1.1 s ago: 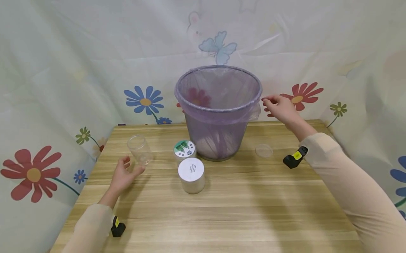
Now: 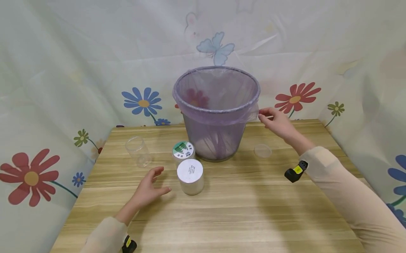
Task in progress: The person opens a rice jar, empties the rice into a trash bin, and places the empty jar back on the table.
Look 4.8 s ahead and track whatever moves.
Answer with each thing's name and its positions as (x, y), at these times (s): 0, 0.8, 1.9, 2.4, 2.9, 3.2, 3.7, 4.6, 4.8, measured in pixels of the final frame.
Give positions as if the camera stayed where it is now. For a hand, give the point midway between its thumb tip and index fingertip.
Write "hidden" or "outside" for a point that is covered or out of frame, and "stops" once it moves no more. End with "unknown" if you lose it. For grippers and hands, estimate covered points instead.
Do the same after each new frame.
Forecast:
clear rice jar: (191, 180) (191, 180) (191, 180) (192, 179) (192, 177) (193, 176) (195, 172) (203, 163) (205, 162)
white jar lid: (190, 170) (190, 170) (190, 171) (191, 170) (193, 167) (194, 166) (199, 162) (211, 156) (212, 154)
left hand: (171, 176) (187, 179) (194, 177) (195, 176) (194, 174) (195, 173) (197, 171) (205, 163) (207, 161)
right hand: (260, 115) (253, 126) (242, 138) (241, 140) (239, 142) (238, 142) (233, 145) (227, 146) (225, 145)

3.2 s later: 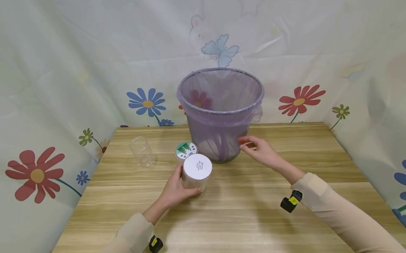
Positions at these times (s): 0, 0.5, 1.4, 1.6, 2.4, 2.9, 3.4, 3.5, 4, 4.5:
clear rice jar: (195, 177) (198, 172) (206, 164) (207, 163) (211, 159) (213, 159) stops
white jar lid: (197, 167) (202, 163) (214, 157) (215, 155) (221, 153) (225, 152) (227, 152) stops
left hand: (198, 174) (200, 171) (208, 164) (210, 162) (214, 159) (218, 158) stops
right hand: (241, 144) (236, 147) (230, 147) (228, 146) (225, 146) (226, 147) (227, 149) stops

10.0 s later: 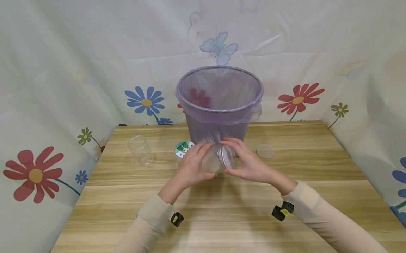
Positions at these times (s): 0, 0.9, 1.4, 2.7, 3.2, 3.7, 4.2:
white jar lid: (228, 157) (229, 153) (229, 152) (231, 155) (241, 154) (248, 155) (251, 164)
left hand: (217, 158) (218, 158) (218, 157) (214, 156) (210, 155) stops
right hand: (226, 155) (227, 150) (226, 150) (230, 153) (238, 152) (246, 153) (249, 162)

